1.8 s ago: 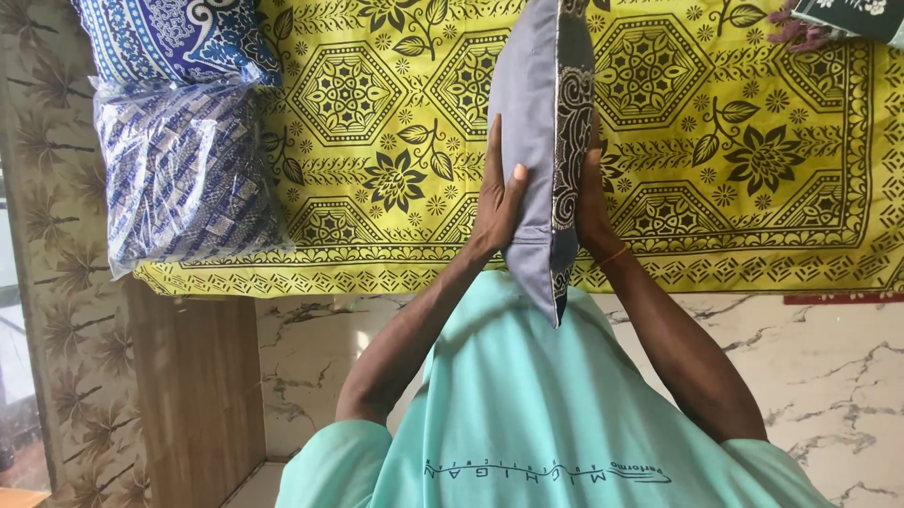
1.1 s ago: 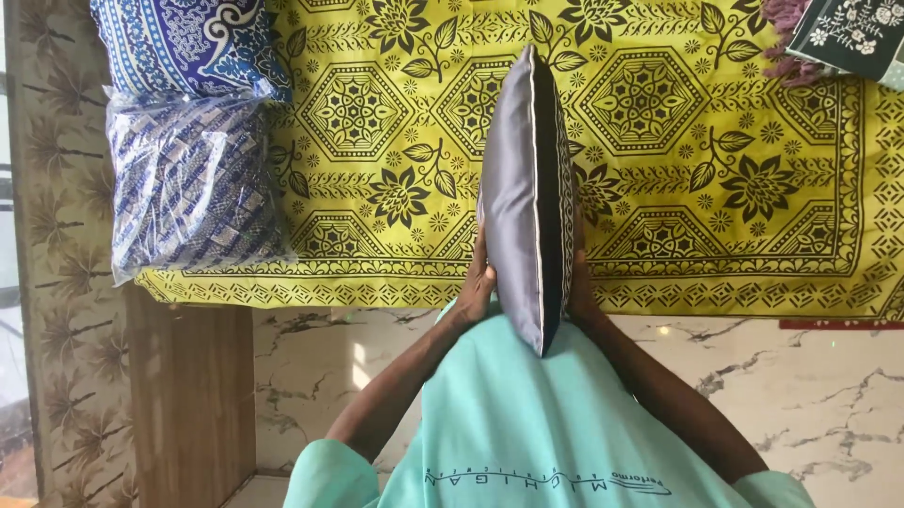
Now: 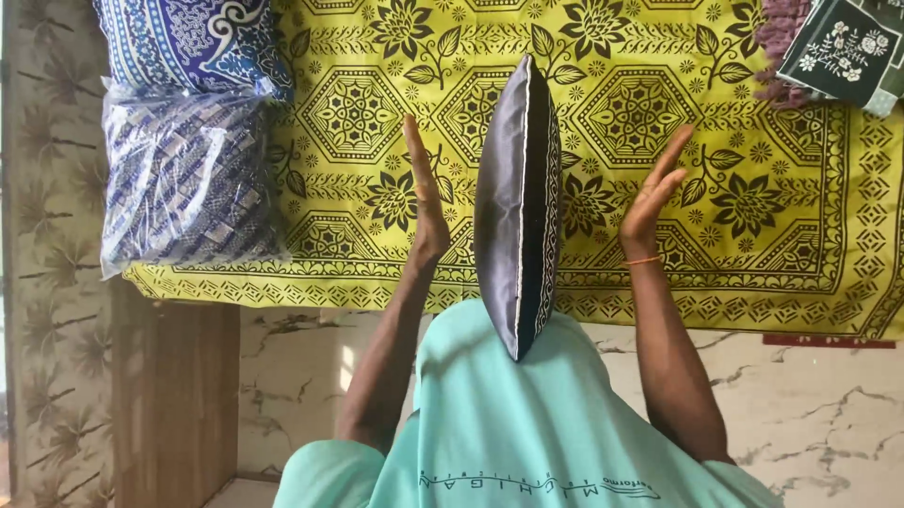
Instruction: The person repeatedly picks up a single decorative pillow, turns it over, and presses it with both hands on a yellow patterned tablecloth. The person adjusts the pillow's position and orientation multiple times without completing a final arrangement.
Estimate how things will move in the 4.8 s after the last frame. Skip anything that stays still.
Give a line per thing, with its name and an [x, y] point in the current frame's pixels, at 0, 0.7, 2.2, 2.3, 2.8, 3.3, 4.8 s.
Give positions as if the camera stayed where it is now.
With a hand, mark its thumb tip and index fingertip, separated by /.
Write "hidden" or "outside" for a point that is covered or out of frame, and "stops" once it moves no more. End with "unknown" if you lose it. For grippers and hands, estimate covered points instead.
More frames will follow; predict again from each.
dark embroidered pillow with grey back: [518, 206] [530, 211] [515, 224] [507, 205] [487, 214] [505, 210] [500, 200]
left hand: [431, 176]/[420, 129] [509, 140]/[494, 73] [464, 230]/[506, 224] [458, 227]/[508, 228] [386, 264]/[421, 266] [434, 264]/[436, 257] [397, 159]/[398, 142]
right hand: [669, 177]/[677, 121] [592, 129]/[602, 78] [554, 252]/[560, 201] [545, 245]/[559, 195] [541, 247]/[547, 209] [482, 219]/[499, 172] [649, 217]/[599, 191]

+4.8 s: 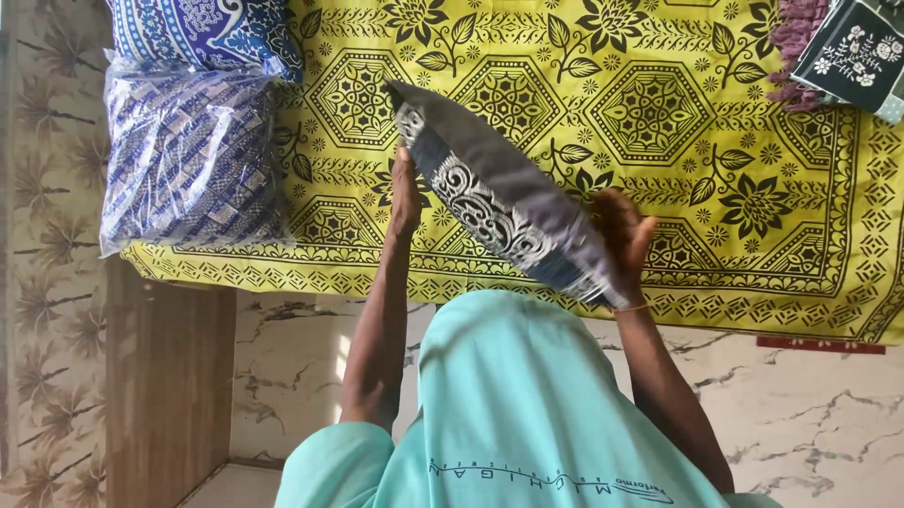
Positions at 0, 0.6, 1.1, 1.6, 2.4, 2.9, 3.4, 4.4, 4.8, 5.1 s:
dark embroidered pillow with grey back: [504, 195] [475, 198] [497, 176] [498, 194] [517, 188] [686, 289] [654, 313] [767, 299] [717, 207] [754, 222]
left hand: [401, 150]/[402, 132] [431, 211]/[438, 186] [442, 185]/[447, 161] [471, 190]/[451, 148] [496, 214]/[472, 168] [639, 299]/[646, 219] [586, 266]/[566, 217] [812, 263]/[808, 268] [738, 178]/[729, 215] [741, 188]/[731, 226]
right hand: [655, 216]/[605, 188] [526, 181]/[505, 153] [558, 194]/[551, 166] [510, 199]/[531, 150] [571, 174]/[551, 156] [698, 344]/[651, 309] [790, 412]/[741, 352] [838, 350]/[881, 338] [891, 310]/outside [822, 233]/outside

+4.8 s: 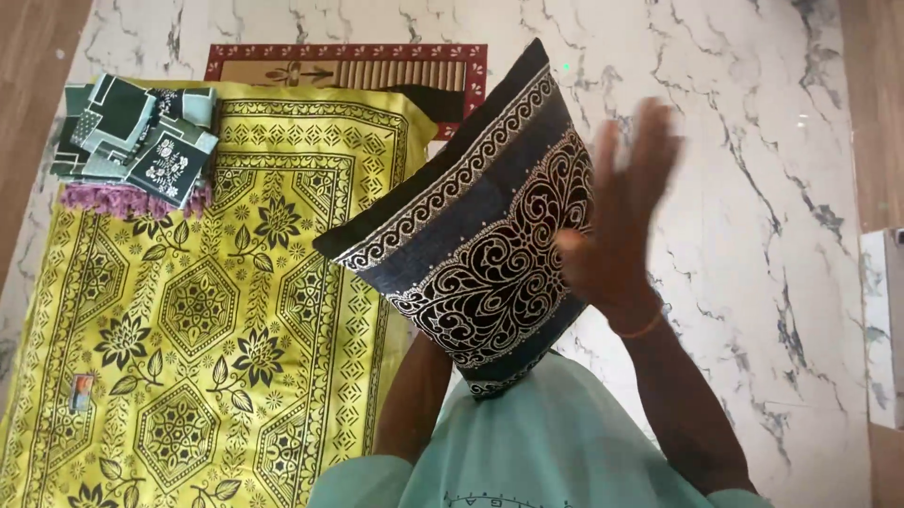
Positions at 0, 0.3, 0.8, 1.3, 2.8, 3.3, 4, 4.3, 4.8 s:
dark embroidered pillow with grey back: [480, 233] [483, 235] [460, 244] [461, 259] [567, 318] [414, 378] [411, 428] [411, 424] [391, 409]
left hand: [447, 233]/[492, 221] [456, 232]/[502, 222] [450, 243]/[491, 234] [426, 268]/[463, 257] [591, 437]/[510, 348] [445, 493]/[370, 423] outside/[350, 499] [384, 471]/[358, 435] [333, 458]/[318, 426]
right hand: [536, 227]/[578, 141] [466, 246]/[483, 170] [432, 285]/[450, 206] [435, 274]/[446, 210] [585, 283]/[529, 287] [468, 318]/[420, 326] [449, 344]/[419, 313] [443, 404]/[414, 375] [390, 346]/[368, 300]

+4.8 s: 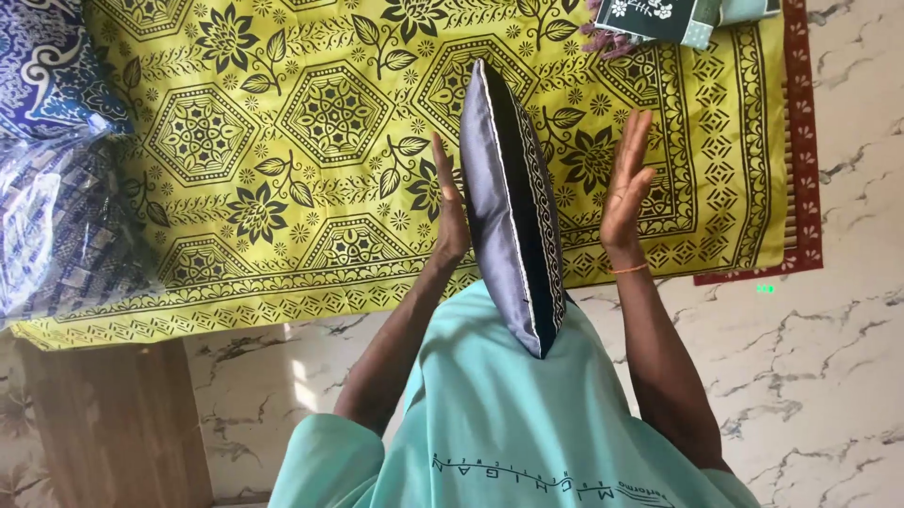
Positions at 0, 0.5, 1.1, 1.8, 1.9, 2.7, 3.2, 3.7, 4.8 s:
dark embroidered pillow with grey back: [511, 207] [511, 207] [530, 192] [543, 191] [535, 192] [555, 209] [540, 212] [545, 185] [545, 185]
left hand: [456, 179]/[441, 138] [414, 197]/[397, 143] [530, 261]/[478, 190] [500, 213]/[459, 147] [529, 215]/[497, 148] [503, 219]/[471, 164] [446, 163]/[467, 152] [415, 194]/[423, 167] [491, 216]/[460, 158]
right hand: [630, 171]/[634, 111] [657, 197]/[658, 131] [585, 227]/[578, 167] [613, 208]/[600, 135] [582, 217]/[564, 150] [621, 154]/[623, 88] [579, 153]/[558, 122] [612, 165]/[599, 129] [633, 194]/[630, 126]

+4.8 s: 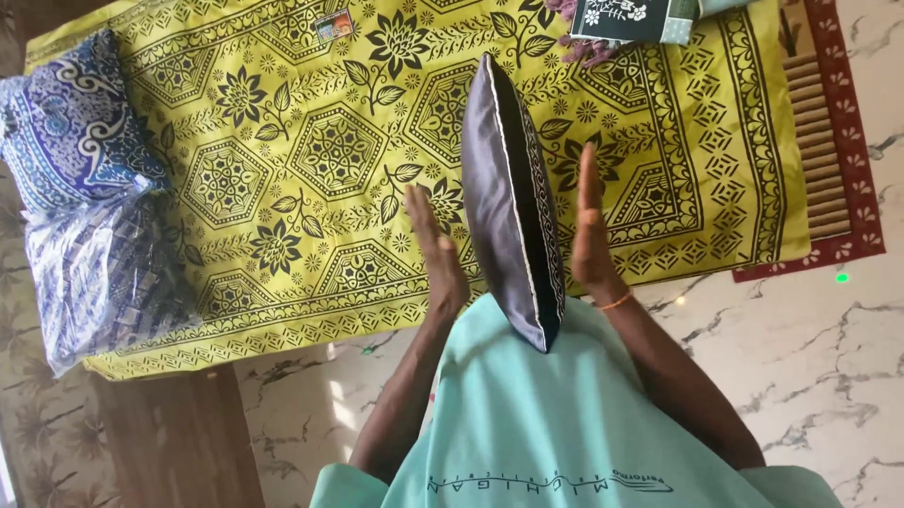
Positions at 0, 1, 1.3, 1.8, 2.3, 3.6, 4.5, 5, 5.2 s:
dark embroidered pillow with grey back: [514, 202] [514, 202] [514, 202] [514, 202] [506, 205] [500, 157] [491, 147] [509, 206] [498, 210]
left hand: [464, 239]/[439, 188] [454, 144]/[435, 101] [455, 106]/[442, 69] [446, 195]/[437, 146] [486, 234]/[454, 184] [452, 163]/[444, 121] [433, 172]/[466, 154] [460, 235]/[451, 204] [488, 245]/[455, 200]
right hand: [592, 212]/[589, 148] [577, 115]/[581, 58] [575, 104]/[572, 45] [560, 167]/[562, 111] [518, 239]/[525, 175] [545, 139]/[554, 84] [557, 154]/[543, 129] [572, 220]/[570, 183] [529, 250]/[545, 188]

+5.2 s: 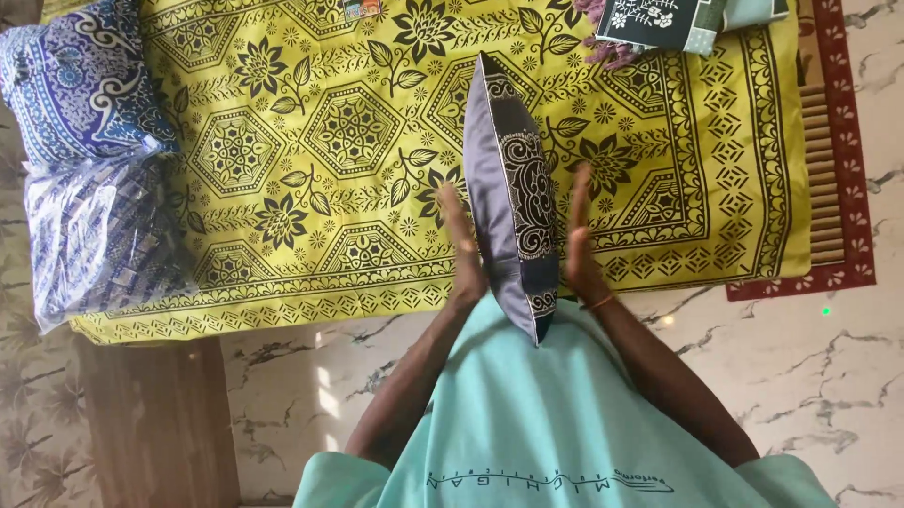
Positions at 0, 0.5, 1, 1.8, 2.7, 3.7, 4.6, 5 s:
dark embroidered pillow with grey back: [511, 198] [511, 200] [511, 200] [518, 207] [520, 210] [526, 209] [528, 199] [524, 176]
left hand: [499, 231]/[468, 185] [412, 237]/[395, 184] [462, 225]/[451, 184] [465, 174]/[458, 141] [505, 138]/[486, 98] [480, 166]/[474, 134] [515, 215]/[496, 165] [525, 223]/[495, 171]
right hand: [539, 239]/[558, 180] [650, 210]/[670, 143] [633, 218]/[639, 155] [601, 160]/[596, 98] [556, 141]/[546, 103] [558, 126]/[546, 102] [551, 202]/[562, 156] [554, 217]/[560, 168]

